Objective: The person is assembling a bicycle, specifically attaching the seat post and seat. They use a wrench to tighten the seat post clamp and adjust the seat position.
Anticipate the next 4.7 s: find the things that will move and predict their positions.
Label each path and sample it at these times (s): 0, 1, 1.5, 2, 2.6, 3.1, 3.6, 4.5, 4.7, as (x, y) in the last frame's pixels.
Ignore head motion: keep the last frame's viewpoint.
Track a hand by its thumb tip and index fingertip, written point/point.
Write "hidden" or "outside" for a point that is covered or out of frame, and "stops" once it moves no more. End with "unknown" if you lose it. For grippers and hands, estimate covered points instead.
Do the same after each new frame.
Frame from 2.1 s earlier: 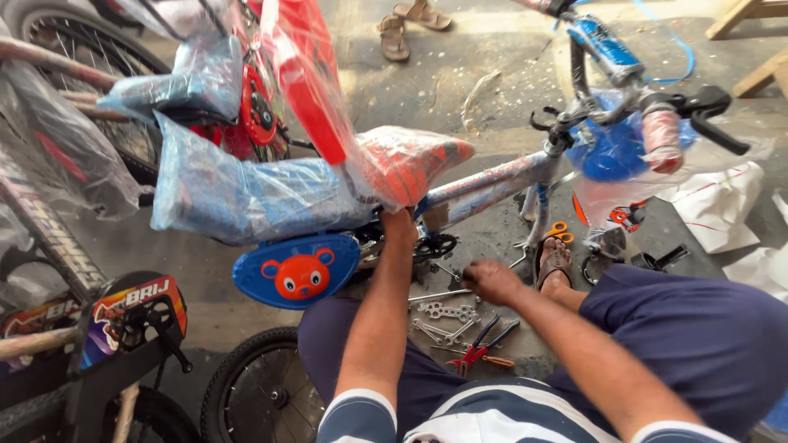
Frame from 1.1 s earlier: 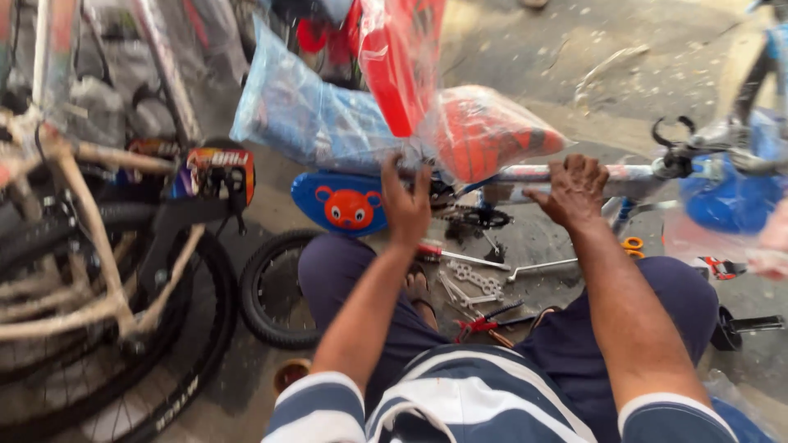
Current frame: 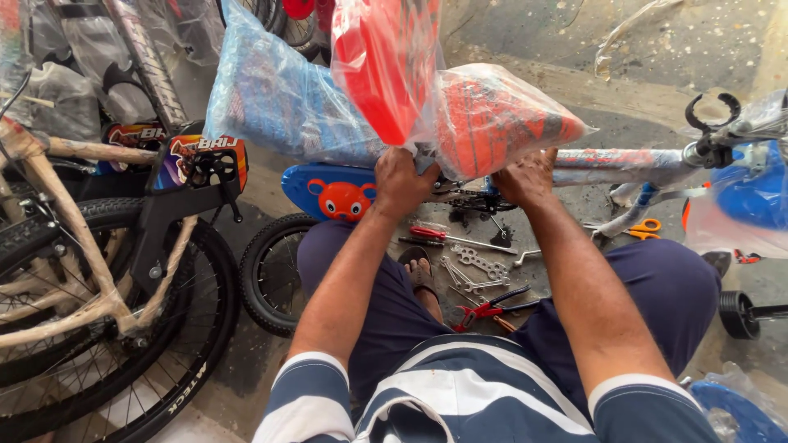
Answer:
plastic-wrapped blue children's bicycle with orange seat: (492, 154) (489, 148) (486, 152) (484, 153) (480, 154) (472, 182) (471, 184) (487, 160) (488, 160)
left hand: (437, 167)/(416, 161) (474, 190)/(458, 153) (462, 170)/(463, 155) (453, 156)/(453, 147) (422, 158)/(398, 139) (445, 158)/(426, 145) (448, 159)/(423, 146) (445, 150)/(427, 126) (446, 150)/(426, 126)
right hand: (484, 149)/(498, 113) (479, 178)/(489, 137) (477, 189)/(492, 140) (476, 195)/(495, 144) (476, 190)/(497, 144) unknown

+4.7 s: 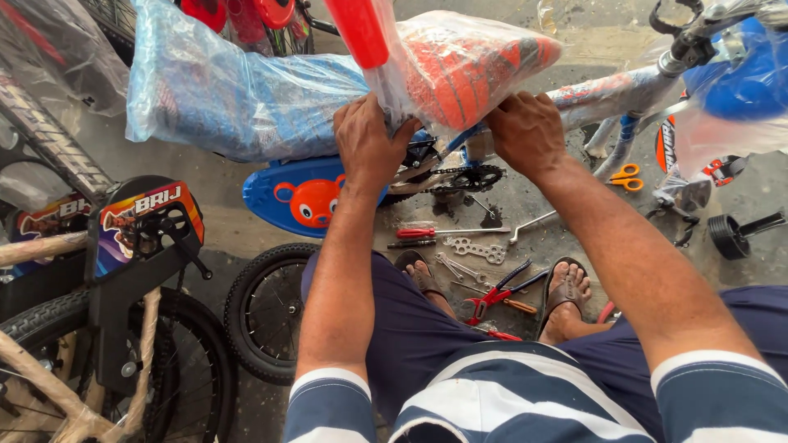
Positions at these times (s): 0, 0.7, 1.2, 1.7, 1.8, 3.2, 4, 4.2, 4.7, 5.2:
plastic-wrapped blue children's bicycle with orange seat: (465, 121) (464, 120) (468, 120) (464, 123) (463, 124) (464, 124) (478, 117) (490, 127) (488, 128) (467, 128)
small steel wrench: (475, 129) (448, 148) hidden hidden hidden hidden (480, 164) hidden hidden hidden
left hand: (418, 123)/(390, 103) (416, 123)/(386, 101) (419, 124)/(389, 107) (419, 123)/(389, 105) (419, 122)/(388, 103) (420, 124)/(389, 108) (425, 119)/(400, 108) (430, 128)/(410, 117) (435, 152)/(406, 134) (444, 286)/(417, 247)
right hand: (490, 113)/(483, 111) (462, 138)/(461, 160) (487, 113)/(500, 122) (487, 129)/(498, 131) (486, 127)/(496, 127) (488, 129)/(499, 133) (491, 188)/(494, 184) (500, 255)/(504, 255) (532, 146)/(532, 94) (512, 141)/(518, 93)

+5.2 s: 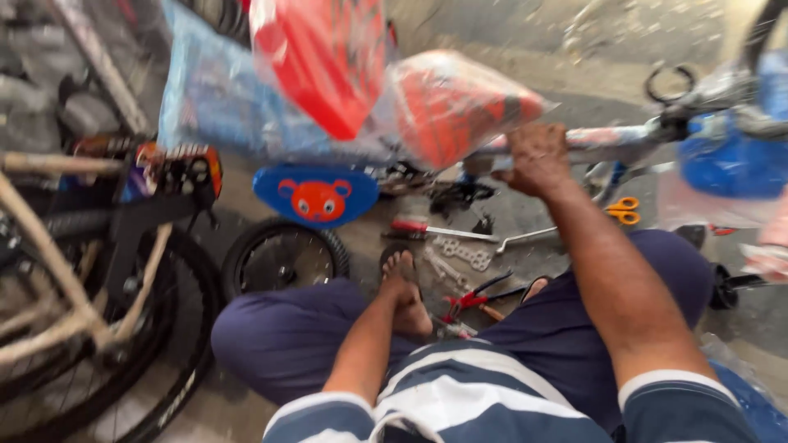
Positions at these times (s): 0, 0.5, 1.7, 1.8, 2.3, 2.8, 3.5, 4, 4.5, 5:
left hand: (416, 295)/(399, 253) (419, 298)/(399, 259) (418, 301)/(399, 253) (414, 299)/(399, 252) (420, 297)/(402, 249) (421, 294)/(400, 247) (417, 300)/(400, 251) (413, 271)/(408, 246) (437, 294)/(432, 278) (440, 301)/(435, 282)
right hand: (496, 175)/(510, 131) (494, 177)/(507, 118) (492, 180)/(504, 120) (493, 181)/(504, 120) (490, 177)/(502, 121) (490, 177)/(503, 122) (493, 181)/(506, 121) (478, 170)/(497, 136) (459, 140)/(460, 112) (466, 131)/(475, 122)

